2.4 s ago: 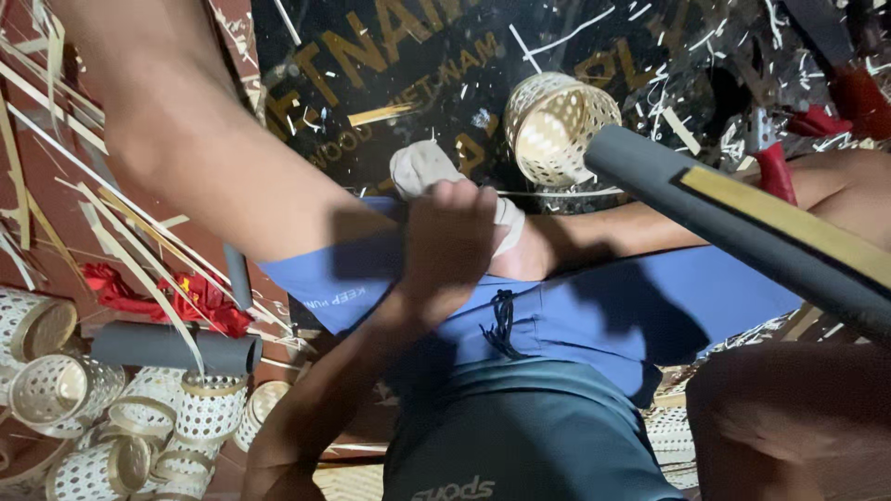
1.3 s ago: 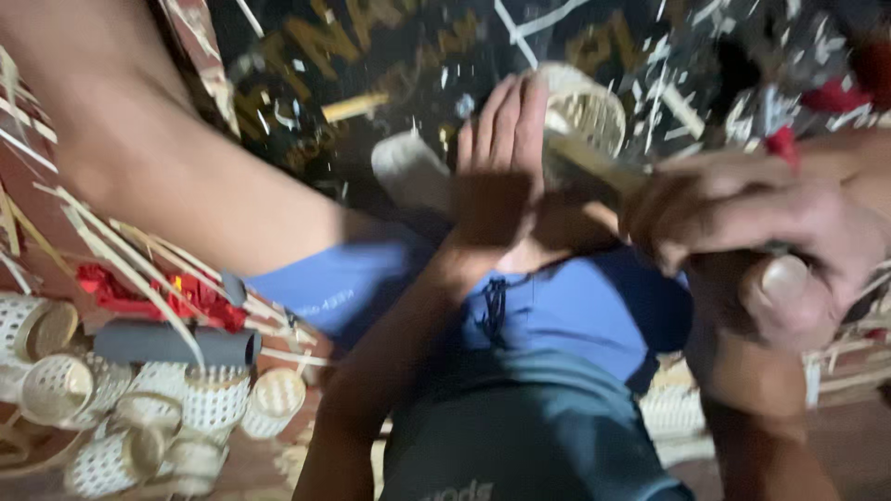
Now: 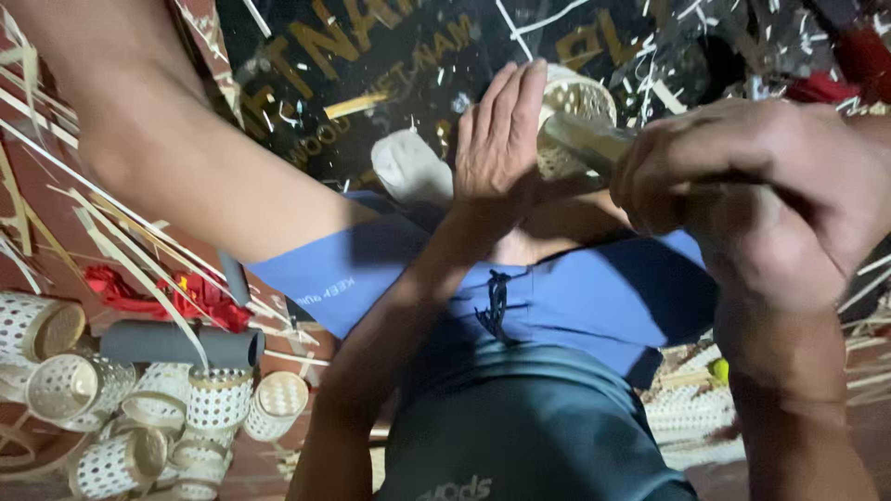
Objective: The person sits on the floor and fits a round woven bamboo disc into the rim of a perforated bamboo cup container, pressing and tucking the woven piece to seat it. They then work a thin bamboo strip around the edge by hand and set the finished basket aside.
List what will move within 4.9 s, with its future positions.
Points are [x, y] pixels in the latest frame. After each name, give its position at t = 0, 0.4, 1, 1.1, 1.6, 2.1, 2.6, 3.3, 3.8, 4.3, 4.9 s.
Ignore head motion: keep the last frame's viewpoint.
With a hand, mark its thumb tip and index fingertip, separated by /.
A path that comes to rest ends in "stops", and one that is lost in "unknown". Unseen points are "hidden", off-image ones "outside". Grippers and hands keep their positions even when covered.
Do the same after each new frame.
perforated bamboo cup with woven base: [574, 118] [578, 124] [581, 128] [582, 125] [544, 140] [459, 128] [502, 149] [504, 79] [510, 82] [514, 69] [461, 122]
long gray plastic pipe: [606, 147] [647, 198] [702, 210] [697, 201] [679, 52] outside [630, 82] stops
left hand: [551, 133]/[527, 67] [540, 169]/[564, 45] [555, 125]/[557, 77] [552, 121]/[556, 75] [584, 199]/[497, 82] [387, 123]/[448, 96] [443, 62]/[483, 65] [503, 36]/[501, 3] [510, 34]/[514, 13] [507, 19]/outside [427, 41]/[462, 54]
right hand: [739, 186]/[650, 174] [755, 190]/[664, 168] [757, 281]/[703, 230] [746, 285]/[699, 231] [678, 269]/[688, 207] [571, 71]/[586, 22] [510, 132]/[491, 71] [518, 37]/[517, 3] [527, 36]/[519, 16] [535, 22]/outside [507, 74]/[496, 64]

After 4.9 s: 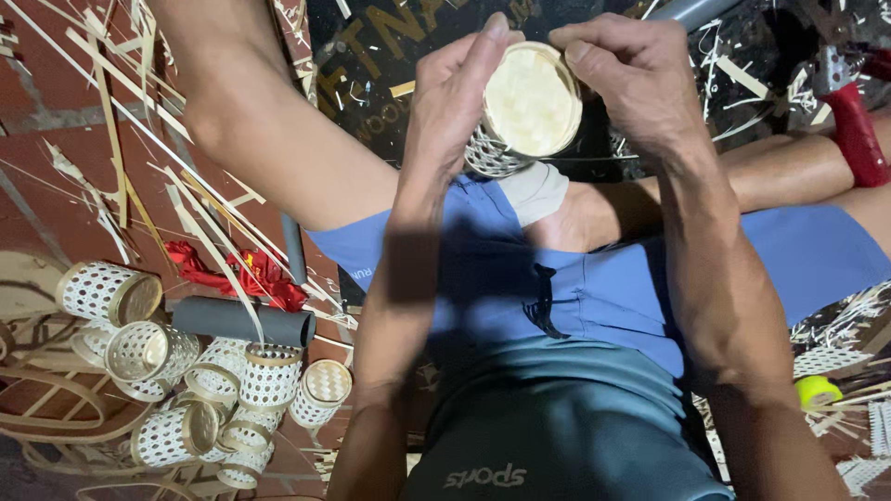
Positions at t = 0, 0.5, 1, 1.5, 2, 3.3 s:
perforated bamboo cup with woven base: [523, 109] [541, 136] [539, 136] [543, 94] [562, 155] [552, 71]
thin bamboo rim ring: [571, 75] [551, 111] [608, 56] hidden hidden hidden
left hand: [496, 24]/[526, 43] [529, 59]/[546, 56] [537, 76]/[546, 90] [505, 78]/[519, 35] [518, 152]/[521, 92] [529, 69]/[512, 18]
right hand: [573, 56]/[561, 49] [568, 80]/[572, 63] [633, 47]/[653, 34] unknown

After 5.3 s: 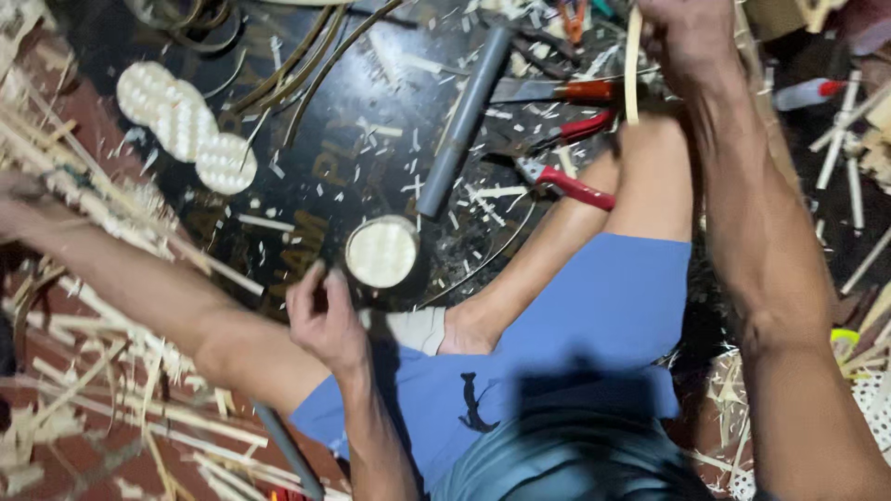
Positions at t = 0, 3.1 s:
long gray plastic pipe: [464, 120] [471, 97]
flat bamboo strip: [632, 64] [365, 238]
left hand: [335, 267]/[323, 255] [366, 253]/[360, 230]
right hand: [597, 28]/[592, 26] [518, 24]/[516, 15]

